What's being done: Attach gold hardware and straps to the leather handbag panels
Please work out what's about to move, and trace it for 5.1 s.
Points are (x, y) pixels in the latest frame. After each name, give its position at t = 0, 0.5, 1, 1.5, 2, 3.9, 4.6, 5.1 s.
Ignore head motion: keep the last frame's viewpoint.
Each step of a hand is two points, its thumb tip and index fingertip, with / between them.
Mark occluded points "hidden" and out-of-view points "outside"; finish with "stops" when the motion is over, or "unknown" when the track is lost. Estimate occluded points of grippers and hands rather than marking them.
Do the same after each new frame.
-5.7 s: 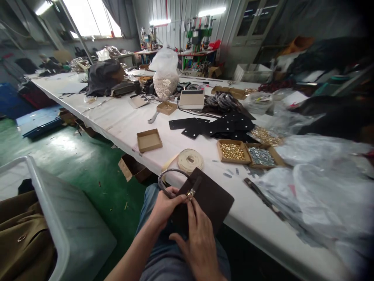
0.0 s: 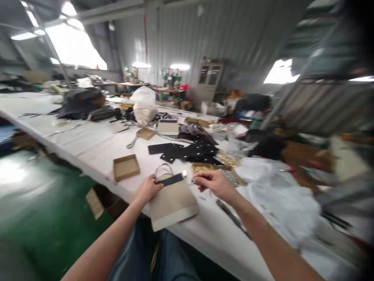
brown leather handbag panel with handle and beige backing: (172, 201) (169, 201) (168, 202) (168, 202) (167, 203) (169, 200) (165, 204) (163, 204)
dark metal hand tool: (231, 216) (231, 216) (231, 216) (231, 216) (231, 216) (181, 168) (168, 173) (167, 175)
small metal backing plate: (193, 181) (164, 183) (162, 182) (161, 183) (161, 183) (164, 185) (163, 185) hidden
right hand: (192, 179)/(191, 180) (164, 181)/(165, 183) (164, 180)/(162, 183) (164, 181)/(162, 183) (164, 181)/(161, 185) (173, 163)/(178, 162) (161, 160)/(167, 173) unknown

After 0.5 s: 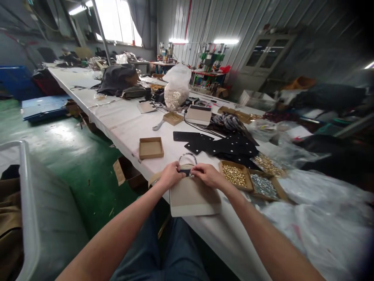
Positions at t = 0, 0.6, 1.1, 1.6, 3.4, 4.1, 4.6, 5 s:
dark metal hand tool: (259, 226) (259, 226) (259, 226) (259, 226) (217, 164) (199, 165) (197, 167) (196, 168)
right hand: (193, 172)/(192, 174) (192, 171)/(189, 173) (192, 172)/(189, 173) (192, 172)/(188, 175) (212, 156)/(216, 156) (195, 149)/(199, 164) unknown

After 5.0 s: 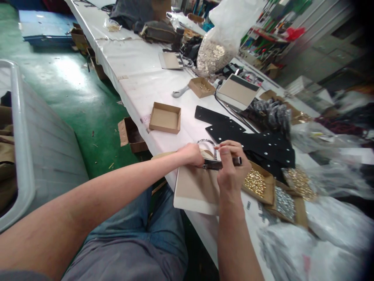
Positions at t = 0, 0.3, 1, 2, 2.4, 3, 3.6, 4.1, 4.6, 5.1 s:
dark metal hand tool: (222, 163) (227, 162) (227, 161) (218, 158) (210, 154) (224, 162) (213, 151) (207, 149) (216, 160) (221, 166)
right hand: (225, 145)/(221, 152) (240, 141)/(231, 161) (230, 142)/(221, 161) (225, 123)/(225, 144) (204, 120)/(212, 135) (237, 141)/(227, 162) (216, 121)/(222, 136) (202, 125)/(209, 135) (224, 138)/(217, 158) (241, 142)/(230, 164)

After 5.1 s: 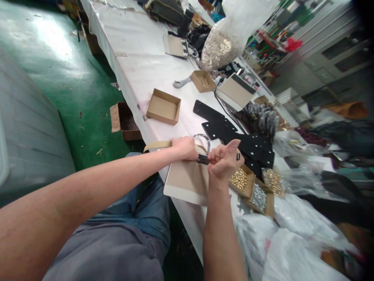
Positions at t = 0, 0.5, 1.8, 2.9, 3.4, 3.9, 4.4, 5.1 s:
dark metal hand tool: (220, 158) (217, 157) (217, 158) (218, 158) (211, 149) (200, 147) (208, 149) (217, 158)
right hand: (241, 138)/(226, 158) (233, 141)/(218, 160) (241, 143)/(223, 162) (250, 131)/(236, 152) (225, 115)/(223, 134) (198, 118)/(203, 129) (212, 123)/(209, 145) (239, 138)/(220, 157)

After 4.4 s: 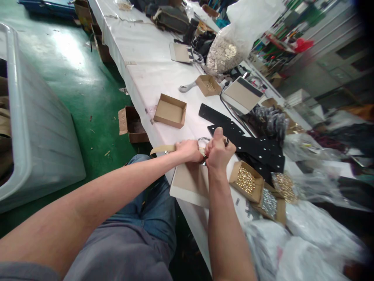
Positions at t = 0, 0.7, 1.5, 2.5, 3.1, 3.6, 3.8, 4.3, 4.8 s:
brown leather handbag panel with handle and beige backing: (192, 181) (192, 182) (200, 179) (240, 238) (245, 263) (211, 273) (210, 257) (189, 279) (181, 271)
dark metal hand tool: (214, 152) (222, 161) (252, 228) hidden (237, 221) stops
small metal backing plate: hidden hidden (206, 162) hidden hidden hidden hidden (188, 263) (184, 252)
left hand: (202, 160)/(197, 153) (199, 162)/(197, 153) (201, 161)/(202, 150) (211, 236)/(227, 246) (184, 232)/(188, 236) (180, 249)/(193, 254) (185, 256)/(200, 255) outside/(178, 263) outside/(182, 247)
right hand: (218, 128)/(214, 148) (244, 142)/(226, 160) (244, 200)/(251, 214) (260, 259)/(263, 251) outside outside (219, 268)/(218, 267) (209, 259)/(211, 240) (194, 250)/(205, 201)

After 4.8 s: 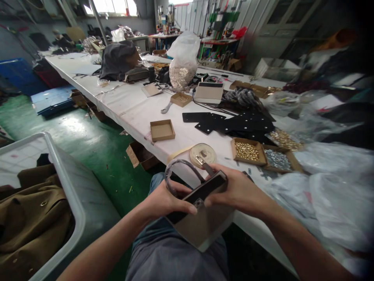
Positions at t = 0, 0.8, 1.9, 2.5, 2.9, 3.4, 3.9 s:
brown leather handbag panel with handle and beige backing: (202, 215) (195, 222) (196, 193) (187, 182) (186, 181) (185, 178) (190, 183)
small metal backing plate: (199, 204) hidden hidden hidden hidden (196, 190) (200, 196)
left hand: (199, 215)/(198, 203) (197, 209)/(196, 201) (156, 205)/(178, 168) (188, 222)/(187, 197) (171, 184)/(148, 163) (191, 190)/(161, 160) (197, 197)/(164, 164)
right hand: (207, 202)/(202, 172) (205, 190)/(192, 158) (207, 189)/(207, 175) (201, 179)/(198, 171) (202, 181)/(203, 174) (197, 193)/(195, 186) (201, 198)/(198, 192)

